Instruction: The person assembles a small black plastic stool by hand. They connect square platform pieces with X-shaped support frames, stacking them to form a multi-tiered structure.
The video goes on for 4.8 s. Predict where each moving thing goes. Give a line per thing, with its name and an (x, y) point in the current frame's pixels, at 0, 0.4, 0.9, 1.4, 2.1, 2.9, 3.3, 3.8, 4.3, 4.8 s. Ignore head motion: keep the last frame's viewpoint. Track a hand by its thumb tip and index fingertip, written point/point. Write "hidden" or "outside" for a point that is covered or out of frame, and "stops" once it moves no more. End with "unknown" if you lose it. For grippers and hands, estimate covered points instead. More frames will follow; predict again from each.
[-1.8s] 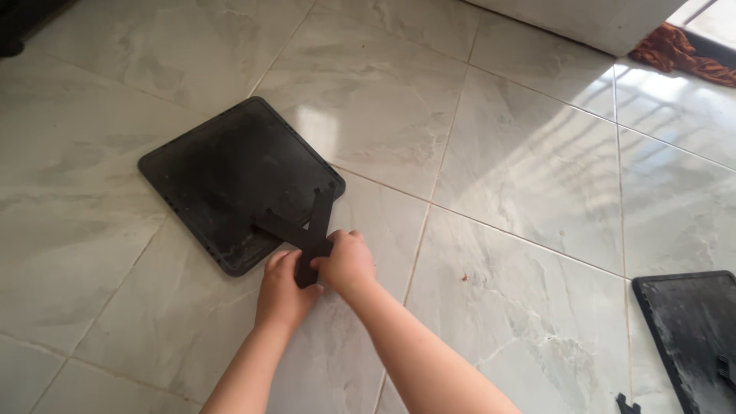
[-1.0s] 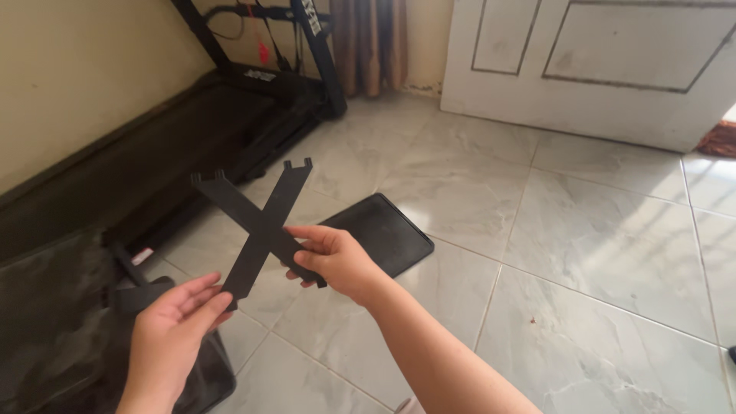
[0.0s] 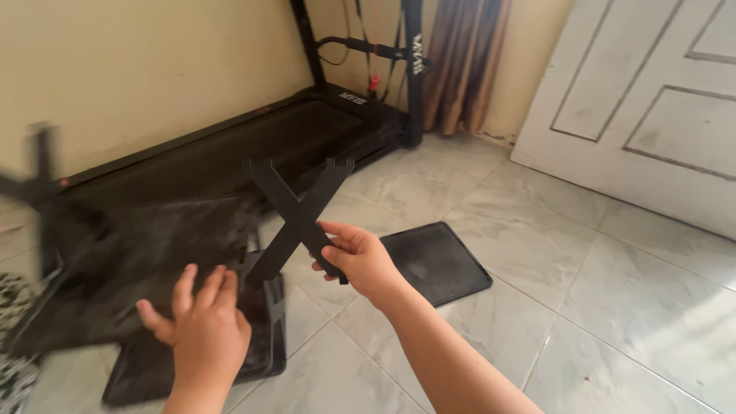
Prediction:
black X-shaped support frame: (300, 217) (264, 220) (252, 214) (268, 216) (280, 212) (263, 206) (261, 211) (242, 194) (248, 181) (260, 214)
black multi-tier plastic rack: (155, 293) (256, 284) (269, 285) stops
left hand: (230, 312)/(229, 282) (206, 310)/(217, 279) (211, 283)/(214, 266) (229, 274)/(228, 263) (249, 276)/(245, 260) (257, 222)/(268, 226) (236, 248)/(172, 227) (246, 226)/(216, 219) (243, 240)/(224, 218) (239, 272)/(237, 257)
right hand: (325, 248)/(316, 223) (295, 255)/(285, 226) (282, 246)/(275, 217) (308, 239)/(301, 224) (319, 235)/(312, 223) (298, 191)/(278, 174) (305, 184)/(291, 176) (265, 189)/(268, 145) (295, 210)/(290, 204) (305, 238)/(299, 225)

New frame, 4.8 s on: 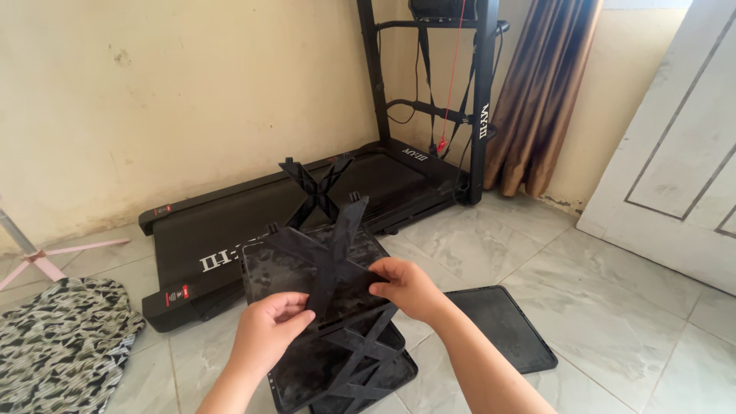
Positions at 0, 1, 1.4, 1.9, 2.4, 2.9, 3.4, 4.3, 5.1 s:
black X-shaped support frame: (333, 260) (360, 262) (366, 268) (360, 261) (361, 262) (362, 264) (366, 263) (351, 272) (350, 273)
left hand: (310, 314)/(308, 298) (319, 318)/(324, 298) (324, 321)/(329, 301) (321, 317)/(324, 300) (322, 319)/(324, 303) (316, 322)/(325, 310) (323, 318)/(329, 307) (316, 326)/(314, 319) (316, 326)/(315, 310)
right hand: (372, 288)/(367, 273) (396, 288)/(391, 280) (399, 286)/(393, 279) (396, 286)/(390, 279) (398, 285)/(394, 277) (399, 288)/(394, 281) (400, 285)/(394, 279) (392, 287)/(388, 279) (393, 283)/(388, 285)

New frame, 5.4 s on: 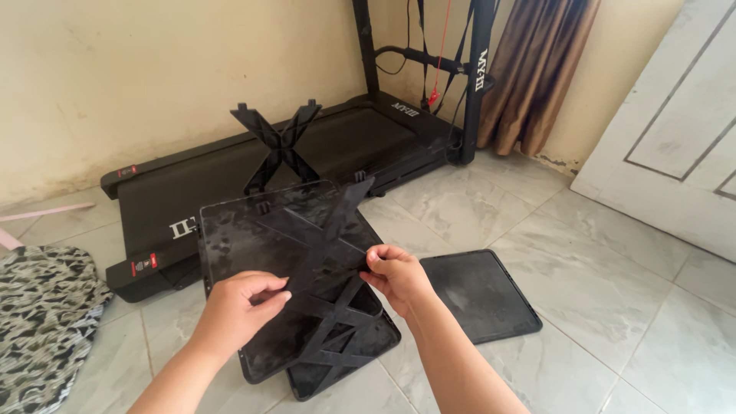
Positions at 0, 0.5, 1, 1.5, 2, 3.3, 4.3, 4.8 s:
black X-shaped support frame: (325, 243) (330, 239) (362, 209) (357, 196) (286, 167) hidden hidden hidden
black square plastic tray: (477, 297) (477, 297) (477, 297) (477, 297) (477, 297) (482, 274) (376, 208) (284, 138)
black multi-tier plastic rack: (304, 297) (304, 297) (274, 272) (283, 258) (273, 216) stops
left hand: (286, 299)/(284, 283) (289, 300)/(289, 285) (289, 323)/(294, 295) (358, 290)/(357, 282) (439, 283)/(421, 255) (464, 311)/(434, 321) (315, 225)/(297, 211) (225, 162)/(220, 155)
right hand: (369, 254)/(370, 256) (364, 245)/(357, 245) (374, 220)/(389, 210) (350, 260)/(344, 235) (455, 261)/(473, 254) (504, 321)/(528, 299) (441, 243)/(441, 236) (404, 156)/(395, 170)

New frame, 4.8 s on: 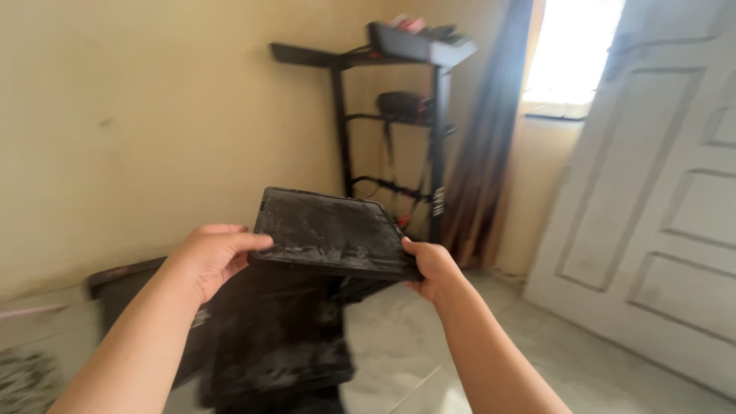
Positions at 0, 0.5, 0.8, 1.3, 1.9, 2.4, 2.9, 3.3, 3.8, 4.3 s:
black square plastic tray: (330, 233) (321, 212) (313, 208) (321, 207) (315, 209) (338, 215) (356, 222) (385, 206) (365, 204) (364, 203)
black multi-tier plastic rack: (276, 345) (276, 345) (276, 345) (276, 345) (276, 345) (276, 345) (276, 345) (372, 337) (367, 329) (358, 330)
left hand: (262, 239)/(256, 232) (244, 235)/(244, 230) (229, 220)/(228, 218) (242, 217)/(245, 220) (236, 203)/(260, 208) (266, 217)/(276, 223) (292, 237)/(300, 237) (318, 247)/(325, 253) (321, 252)/(318, 251) (274, 285)/(266, 279)
right hand: (406, 237)/(397, 248) (392, 214)/(387, 224) (381, 218)/(381, 216) (390, 216)/(388, 222) (386, 219)/(380, 221) (411, 214)/(409, 218) (460, 199)/(454, 202) (347, 266)/(340, 238) (350, 266)/(338, 244) (366, 266)/(346, 242)

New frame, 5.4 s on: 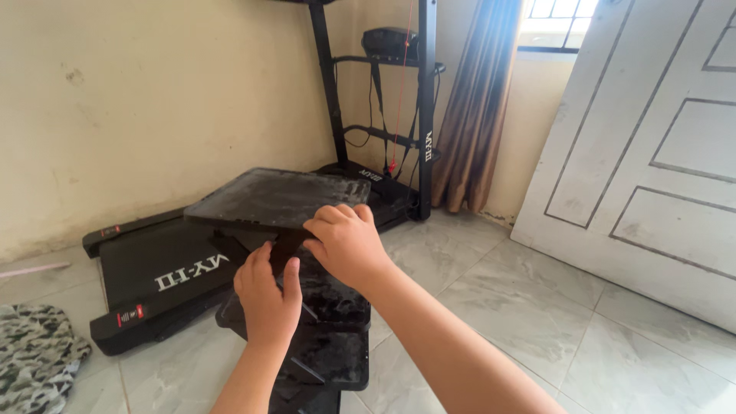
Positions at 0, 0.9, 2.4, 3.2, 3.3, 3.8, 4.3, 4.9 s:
black square plastic tray: (285, 200) (270, 197) (289, 198) (271, 199) (268, 199) (268, 189) (266, 198) (253, 201)
black multi-tier plastic rack: (313, 334) (311, 325) (315, 317) (315, 319) (315, 320) (317, 326) stops
left hand: (295, 263)/(269, 244) (308, 249)/(289, 239) (309, 248)/(289, 236) (311, 249)/(293, 244) (311, 250)/(294, 245) stops
right hand: (309, 245)/(306, 229) (304, 246)/(294, 226) (318, 239)/(304, 216) (296, 244)/(285, 223) (293, 242)/(283, 223) (297, 236)/(292, 221) (298, 238)/(292, 225) (302, 243)/(287, 222)

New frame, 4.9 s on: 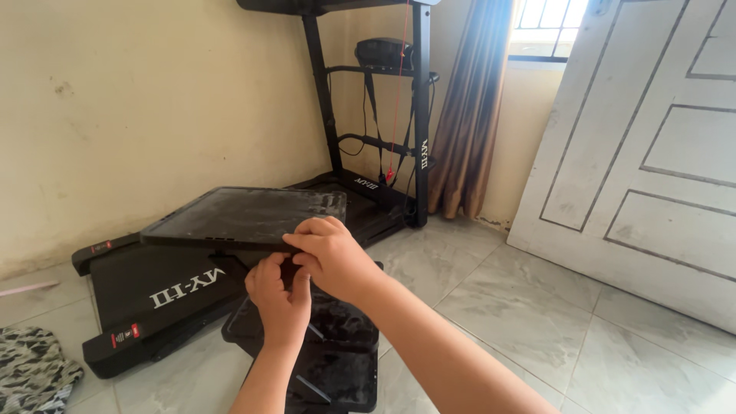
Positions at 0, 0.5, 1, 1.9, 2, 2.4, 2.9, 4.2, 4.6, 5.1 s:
black X-shaped support frame: (251, 282) (249, 283) (247, 282) (263, 295) (263, 301) (263, 303) (255, 318) hidden hidden hidden
black square plastic tray: (253, 219) (259, 217) (257, 217) (272, 218) (273, 219) (273, 220) (269, 222) (309, 226) stops
black multi-tier plastic rack: (320, 345) (320, 344) (319, 344) (305, 335) (305, 338) (306, 336) (307, 352) (332, 325) (318, 323) (309, 318)
left hand: (308, 269)/(291, 257) (306, 270)/(290, 258) (303, 270)/(290, 260) (229, 253)/(231, 254) (224, 254)/(230, 260) (225, 259)/(227, 261) (219, 255)/(219, 259) (270, 266)/(209, 238) (259, 230)/(259, 213) (255, 243)/(235, 228)
right hand: (303, 260)/(287, 239) (307, 256)/(294, 241) (296, 261)/(285, 244) (258, 266)/(252, 241) (247, 265)/(244, 247) (243, 267)/(244, 258) (229, 278)/(236, 245) (372, 254)/(371, 217) (363, 241)/(365, 213) (392, 221)/(393, 196)

